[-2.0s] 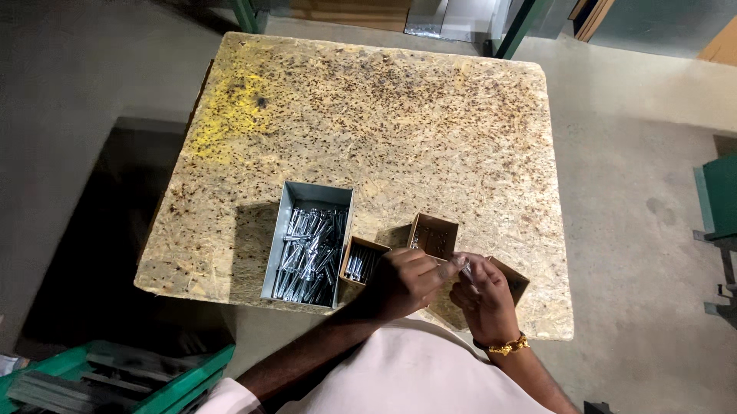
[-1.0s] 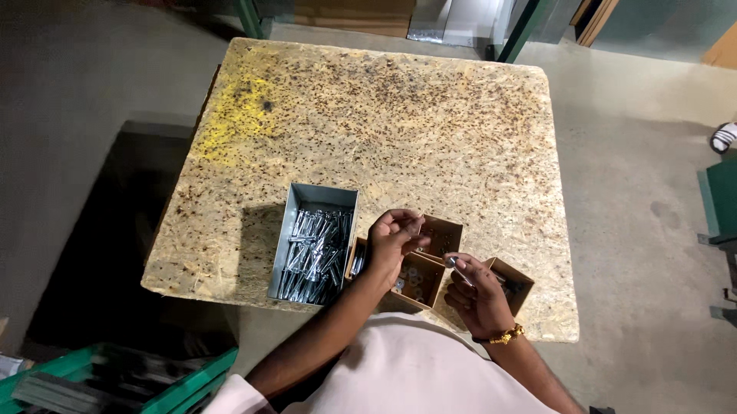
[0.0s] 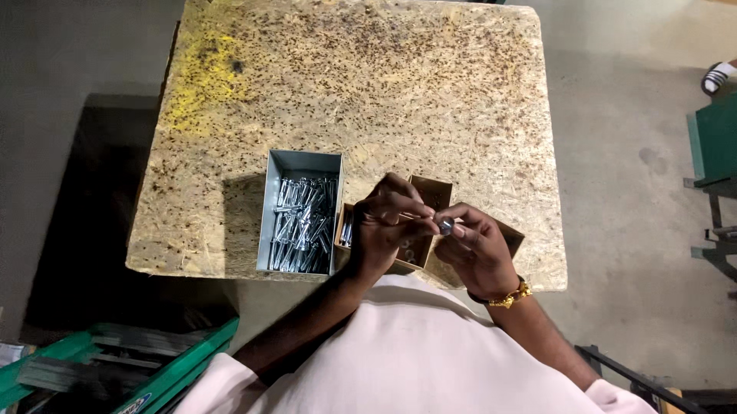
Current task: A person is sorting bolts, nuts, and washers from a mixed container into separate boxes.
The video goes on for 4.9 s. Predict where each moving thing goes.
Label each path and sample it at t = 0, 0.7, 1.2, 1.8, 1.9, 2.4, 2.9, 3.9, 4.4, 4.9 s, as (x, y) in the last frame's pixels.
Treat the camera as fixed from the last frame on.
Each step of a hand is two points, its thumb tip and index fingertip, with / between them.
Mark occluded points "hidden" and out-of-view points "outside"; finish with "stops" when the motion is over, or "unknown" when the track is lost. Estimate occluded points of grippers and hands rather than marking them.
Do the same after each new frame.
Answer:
silver bolt with sleeve, washer and nut: (449, 228) (439, 219) (455, 224) (433, 224) (421, 220) (401, 220) (304, 210) hidden hidden hidden
left hand: (438, 228)/(427, 214) (432, 216)/(423, 203) (416, 208)/(415, 185) (425, 219)/(419, 211) (411, 210)/(399, 199) (385, 208)/(366, 203) (298, 191)/(288, 190) (367, 232)/(367, 240) (371, 230)/(376, 225) (382, 220)/(384, 217)
right hand: (452, 230)/(437, 216) (447, 220)/(431, 207) (468, 217)/(464, 224) (436, 233)/(431, 219) (424, 233)/(420, 218) (419, 231)/(412, 225) (456, 230)/(457, 220) (488, 240)/(490, 229) (491, 246)/(491, 246) (509, 251)/(509, 247)

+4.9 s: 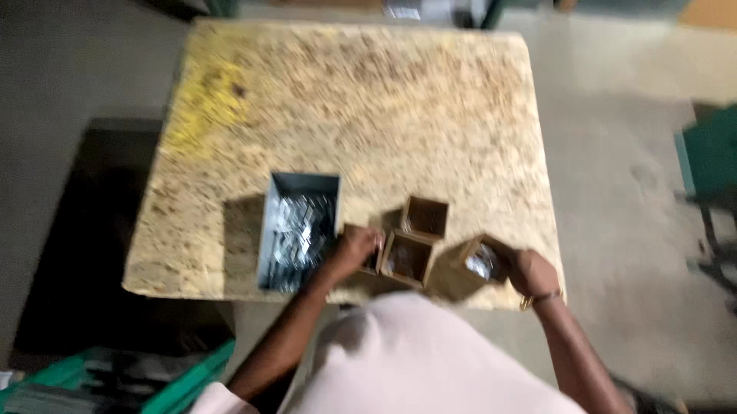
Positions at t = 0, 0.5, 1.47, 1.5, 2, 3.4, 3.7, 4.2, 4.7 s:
silver bolt with sleeve, washer and nut: hidden (422, 236) (468, 257) (469, 262) (513, 281) (497, 263) (497, 263) (486, 240) (479, 249)
left hand: (379, 238)/(381, 235) (410, 244)/(417, 233) (416, 226)/(414, 222) (418, 227)/(416, 223) (430, 219)/(429, 220) (404, 258)/(407, 261) (407, 258)/(410, 259) (490, 251)/(494, 247) (480, 261)/(481, 257)
right hand: (505, 267)/(504, 263) (451, 249)/(447, 239) (466, 246)/(462, 246) (466, 249)/(464, 251) (512, 267)/(509, 274) (490, 249)/(492, 253) (491, 248)/(492, 253) (492, 234)/(477, 229) (484, 235)/(470, 238)

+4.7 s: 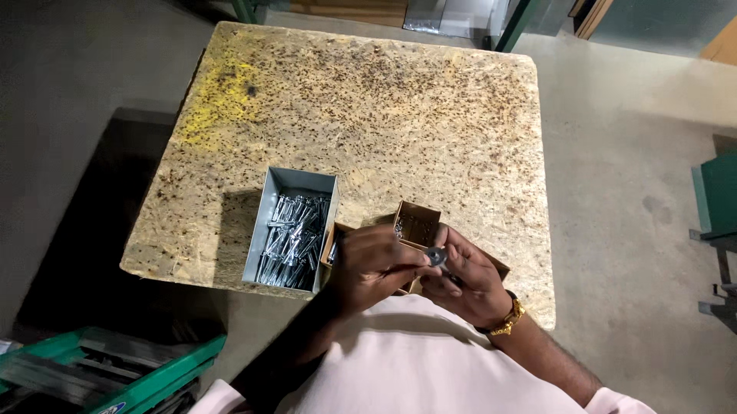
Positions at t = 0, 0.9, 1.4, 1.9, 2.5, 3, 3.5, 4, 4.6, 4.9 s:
silver bolt with sleeve, washer and nut: (438, 258) (461, 266) (460, 263) (462, 255) (445, 259) (455, 259) (452, 251) (465, 260) (462, 258) (448, 252)
left hand: (431, 266)/(430, 262) (458, 281)/(459, 252) (458, 269)/(457, 240) (460, 261)/(456, 234) (449, 273)/(446, 250) (454, 266)/(456, 241) (458, 260)/(450, 240) (463, 263)/(464, 249) (426, 224)/(425, 219) (446, 248)/(427, 255)
right hand: (449, 247)/(437, 249) (465, 259)/(459, 249) (463, 259)/(461, 250) (468, 255)/(463, 246) (449, 254)/(454, 251) (460, 254)/(463, 247) (457, 256)/(464, 254) (466, 257)/(469, 252) (467, 257)/(471, 250) (454, 254)/(460, 250)

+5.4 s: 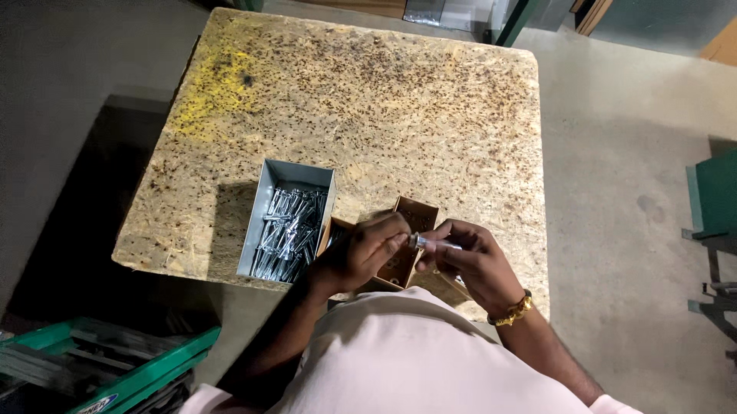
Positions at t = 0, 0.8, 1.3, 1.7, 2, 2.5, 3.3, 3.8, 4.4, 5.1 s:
silver bolt with sleeve, washer and nut: (434, 244) (419, 238) (411, 231) (411, 229) (409, 234) (409, 235) hidden hidden hidden hidden
left hand: (399, 230)/(408, 242) (398, 230)/(398, 237) (388, 227)/(389, 233) (381, 222)/(385, 230) (384, 223)/(389, 233) (382, 228)/(385, 231) (278, 214)/(273, 221) (345, 221)/(341, 205) (354, 245)/(353, 251) (358, 224)/(360, 229)
right hand: (428, 249)/(428, 244) (409, 246)/(410, 234) (430, 229)/(420, 239) (422, 241)/(418, 227) (429, 235)/(426, 265) (425, 248)/(424, 253) (482, 254)/(486, 258) (459, 269)/(463, 261) (468, 265)/(466, 259) (470, 256)/(478, 239)

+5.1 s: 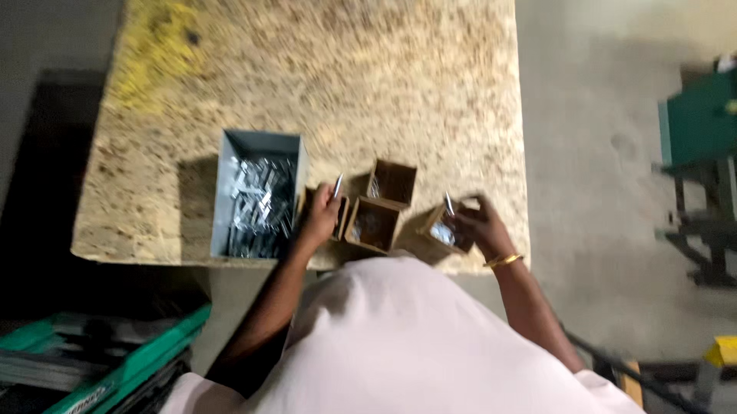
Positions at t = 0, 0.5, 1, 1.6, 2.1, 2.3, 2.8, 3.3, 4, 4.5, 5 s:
silver bolt: (336, 189) (400, 217) (409, 213) (415, 210) (412, 207) (408, 207) (419, 209) (450, 213) (447, 215) (463, 235) (448, 204)
silver metal sleeve: (449, 206) (453, 185) (442, 184) (436, 182) (418, 198) (411, 198) (418, 204) (449, 212) (447, 216) (463, 235) (452, 203)
left hand: (335, 192)/(338, 197) (403, 222)/(398, 211) (409, 229)/(395, 234) (411, 225)/(399, 229) (408, 220)/(404, 225) (409, 219)/(413, 219) (394, 204)/(392, 185) (385, 236)/(385, 229) (383, 228)/(381, 231) (431, 223)/(430, 193) (440, 220)/(436, 194)
right hand: (452, 214)/(460, 195) (455, 190)/(459, 169) (445, 184)/(452, 170) (437, 182)/(441, 173) (427, 205)/(431, 189) (427, 209)/(419, 193) (425, 210)/(418, 181) (461, 207)/(450, 196) (441, 241)/(443, 217) (501, 272)/(476, 246) (476, 199)/(446, 191)

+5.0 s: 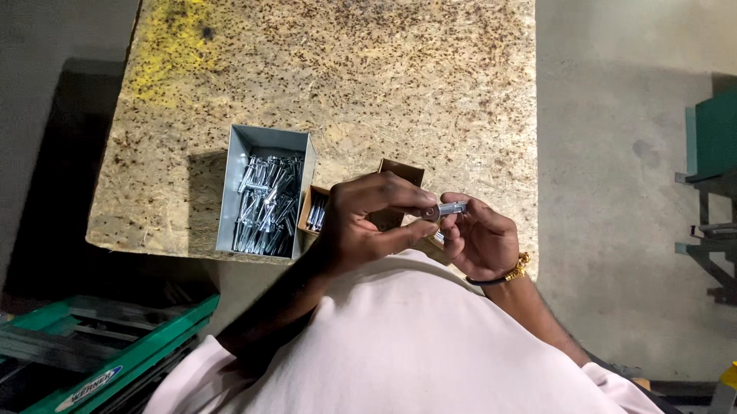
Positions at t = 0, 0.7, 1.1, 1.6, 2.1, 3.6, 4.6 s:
silver bolt: (449, 209) (476, 194) (497, 206) (505, 206) (450, 204) (447, 196) (434, 183)
silver metal sleeve: (453, 208) (474, 196) (494, 207) hidden hidden hidden (436, 185)
left hand: (432, 228)/(429, 202) (446, 164)/(443, 141) (410, 193)/(411, 192) (405, 193)/(405, 193) (443, 204)/(438, 187) (437, 199)/(436, 149) (412, 176)/(383, 157)
right hand: (477, 206)/(447, 196) (479, 191)/(462, 200) (508, 201)/(489, 213) (512, 209)/(491, 216) (465, 201)/(450, 205) (460, 192)/(429, 195) (462, 171)/(437, 207)

